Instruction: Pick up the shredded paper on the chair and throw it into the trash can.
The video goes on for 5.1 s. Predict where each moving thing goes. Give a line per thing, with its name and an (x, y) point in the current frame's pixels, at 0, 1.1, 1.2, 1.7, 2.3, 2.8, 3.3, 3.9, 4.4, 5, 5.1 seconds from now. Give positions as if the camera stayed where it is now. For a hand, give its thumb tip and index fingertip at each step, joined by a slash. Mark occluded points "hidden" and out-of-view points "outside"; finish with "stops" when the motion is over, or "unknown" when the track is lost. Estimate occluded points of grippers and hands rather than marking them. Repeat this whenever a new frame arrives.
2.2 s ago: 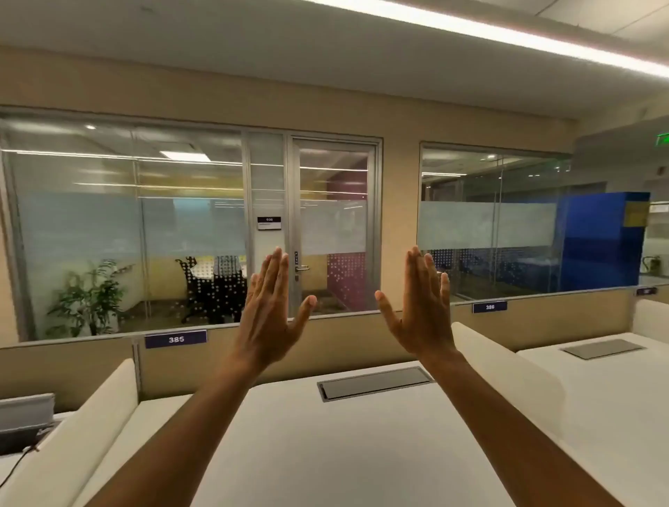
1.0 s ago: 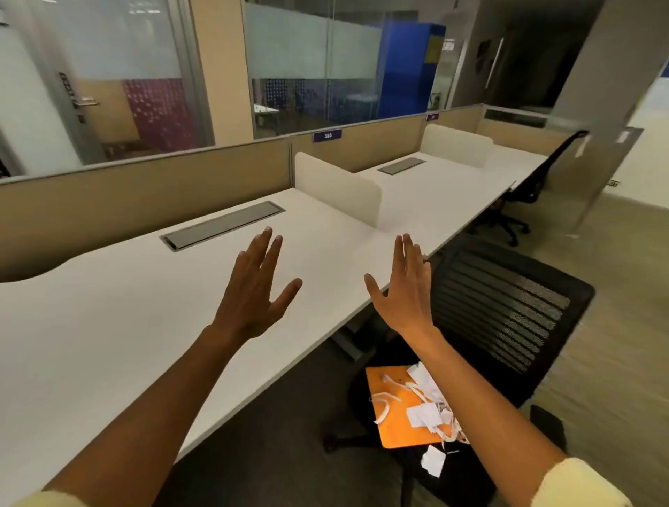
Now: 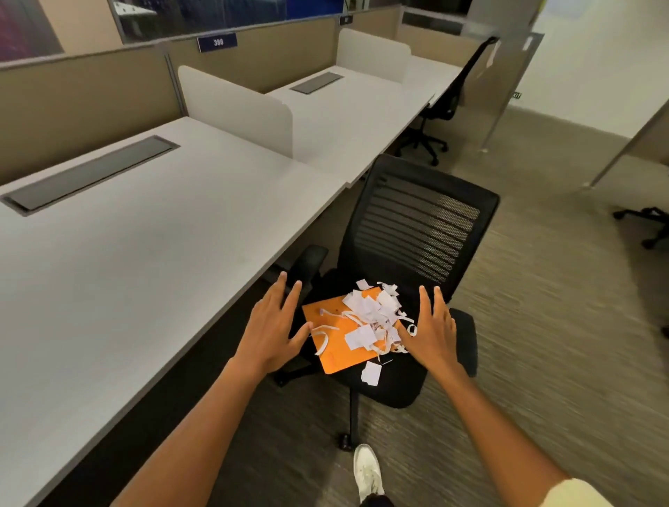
tangle of white paper strips: (371, 336) (371, 336) (371, 336) (370, 342) (369, 346) (369, 351) (308, 380) (208, 504) outside outside outside
left hand: (313, 323)/(297, 279) (363, 337)/(350, 319) (367, 343)/(354, 321) (371, 349)/(367, 326) (359, 341)/(362, 336) (338, 348)/(339, 346) (265, 407)/(266, 403) outside outside outside outside
right hand: (396, 326)/(424, 289) (391, 334)/(399, 318) (389, 338)/(396, 322) (375, 336)/(380, 320) (381, 332)/(380, 325) (392, 323)/(393, 320) (336, 343)/(336, 340) (213, 464)/(209, 463) outside outside outside

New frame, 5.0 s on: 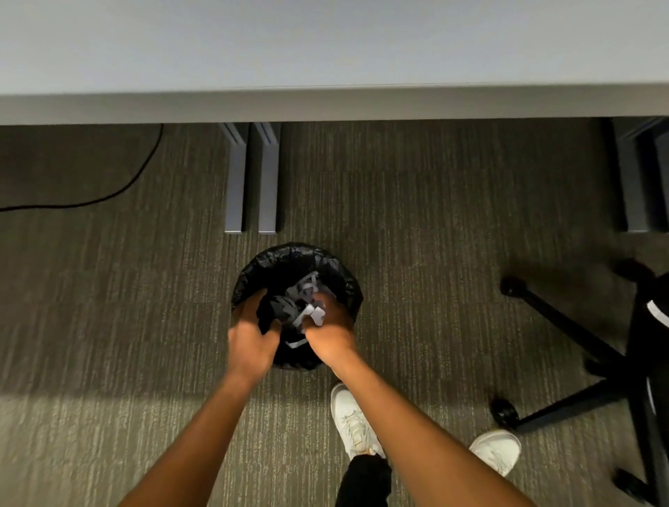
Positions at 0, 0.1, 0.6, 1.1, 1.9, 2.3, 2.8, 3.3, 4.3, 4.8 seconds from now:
left hand: (278, 321)/(265, 288) (289, 320)/(272, 288) (428, 323)/(417, 293) (622, 368)/(606, 334) outside outside outside outside outside outside
right hand: (305, 317)/(311, 295) (314, 317)/(319, 298) (464, 323)/(469, 303) outside outside outside outside outside outside outside

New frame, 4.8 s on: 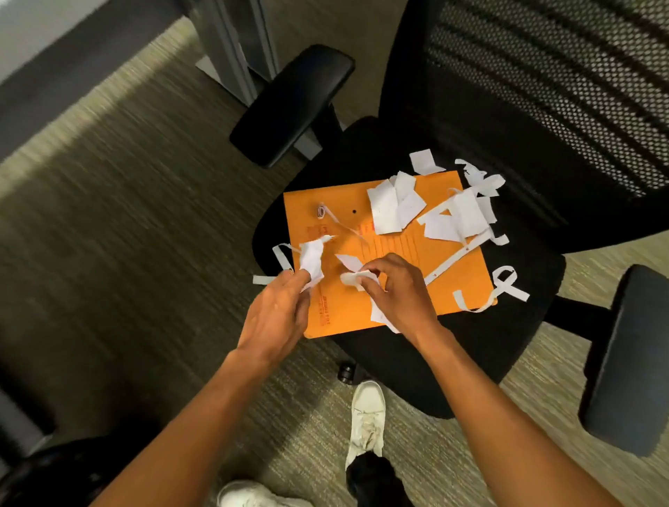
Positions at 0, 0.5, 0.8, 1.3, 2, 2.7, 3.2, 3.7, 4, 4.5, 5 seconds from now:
small bunch of white paper scraps: (311, 260) (195, 364) (136, 435) outside outside outside outside hidden hidden hidden hidden
bunch of white paper squares: (366, 284) (254, 355) (163, 428) outside outside outside outside hidden hidden hidden hidden
bunch of white paper strips and scraps: (278, 263) (278, 263) (278, 263) (278, 263) (278, 263) (278, 263) (278, 263) (278, 263) (278, 263) (284, 270) (305, 229)
wad of white paper scraps with long strip: (452, 225) (452, 225) (452, 225) (452, 225) (452, 225) (452, 225) (452, 225) (452, 225) (452, 225) (452, 225) (438, 222)
left hand: (310, 291)/(313, 288) (181, 388)/(187, 382) (106, 470)/(110, 462) outside outside outside (106, 447)/(106, 425) (248, 348)/(240, 324) (298, 303)/(298, 269) (303, 278)/(315, 265) (311, 233)/(311, 227)
right hand: (361, 276)/(363, 270) (243, 342)/(247, 343) (143, 427)/(144, 429) outside outside outside/(38, 502) (171, 394)/(175, 380) (357, 309)/(363, 293) (421, 292)/(430, 271) (449, 247)/(489, 208) (429, 235)/(445, 206)

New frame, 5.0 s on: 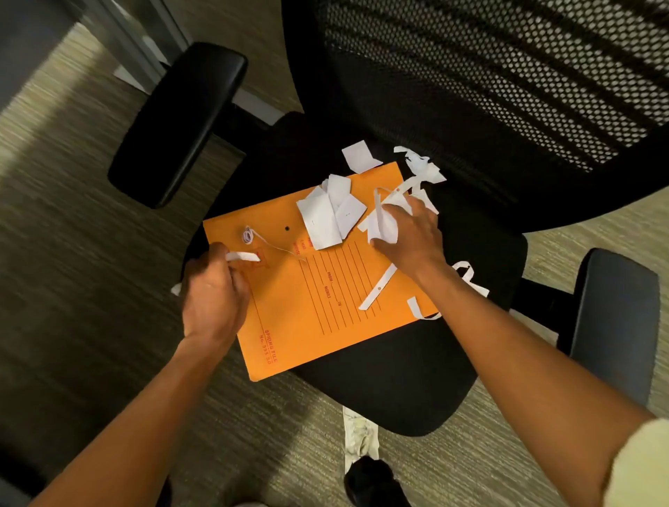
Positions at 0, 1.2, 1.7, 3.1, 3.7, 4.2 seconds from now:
bunch of white paper strips and scraps: (232, 259) (306, 243) (255, 275) (268, 261) (276, 273) (246, 303)
wad of white paper scraps with long strip: (384, 223) (384, 221) (325, 180) (381, 248) (378, 259) (364, 293)
left hand: (232, 267)/(232, 260) (331, 252)/(326, 241) (274, 282)/(273, 270) (287, 266)/(259, 245) (295, 275)/(272, 274) (270, 310)/(234, 318)
right hand: (374, 240)/(389, 203) (373, 221)/(391, 198) (310, 196)/(326, 166) (384, 268)/(383, 216) (374, 271)/(377, 241) (353, 310)/(364, 286)

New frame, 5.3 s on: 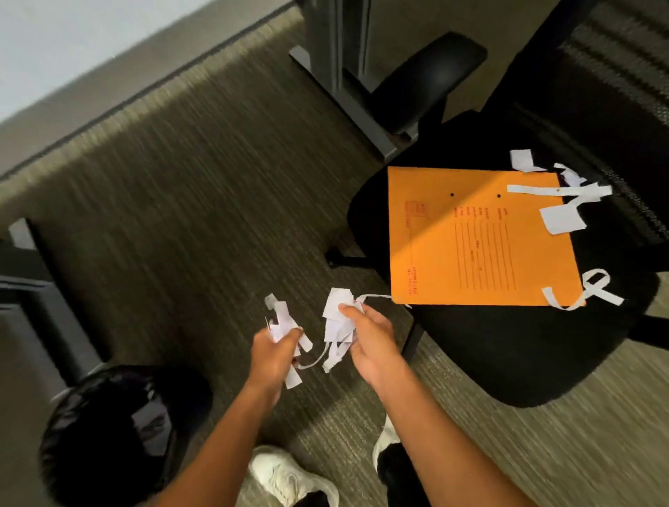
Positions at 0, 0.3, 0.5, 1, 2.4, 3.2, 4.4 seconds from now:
bunch of white paper strips and scraps: (284, 332) (225, 372) (174, 407) (88, 462) (136, 416) (136, 416) hidden
wad of white paper scraps with long strip: (341, 322) (274, 355) (219, 388) (127, 446) (147, 429) (147, 429) hidden
bunch of curled white paper strips: (595, 289) (595, 289) (595, 289) (595, 289) (595, 289) (595, 289) (562, 286)
left hand: (299, 332)/(302, 335) (216, 378)/(219, 380) (149, 427)/(151, 434) (36, 495)/(34, 488) (87, 429)/(79, 422) (311, 320)/(309, 312) (544, 231)/(541, 194)
right hand: (338, 311)/(338, 305) (249, 353)/(258, 346) (177, 398)/(189, 391) (56, 474)/(66, 459) (155, 404)/(147, 397) (355, 298)/(355, 293) (594, 289)/(588, 269)

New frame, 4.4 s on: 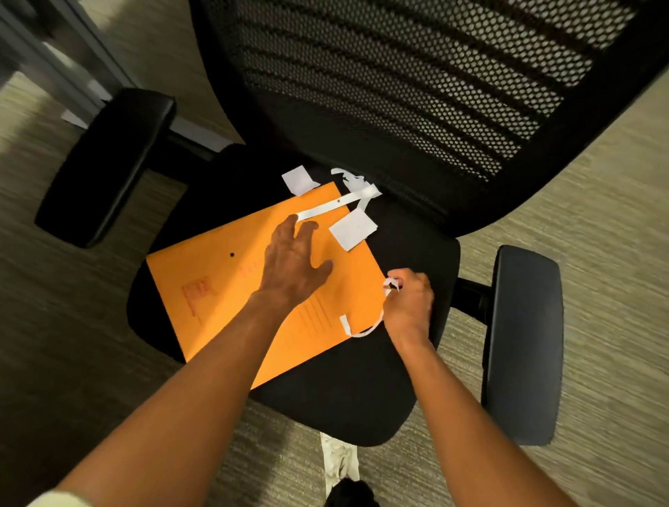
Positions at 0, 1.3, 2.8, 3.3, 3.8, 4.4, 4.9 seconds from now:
folded white paper scraps: (352, 229) (341, 238) (314, 221) (296, 181) (302, 174) (299, 178) (282, 259)
bunch of curled white paper strips: (389, 289) (352, 207) (371, 224) (326, 191) (327, 174) (355, 211) (379, 288)
left hand: (329, 261)/(313, 222) (308, 277)/(319, 256) (304, 237)/(304, 226) (284, 200)/(286, 184) (310, 196)/(299, 177) (291, 182)/(288, 177) (284, 262)/(277, 262)
right hand: (401, 293)/(392, 273) (359, 213)/(358, 173) (371, 228)/(373, 214) (342, 196)/(336, 183) (344, 186)/(344, 169) (362, 222)/(361, 212) (385, 286)/(384, 274)

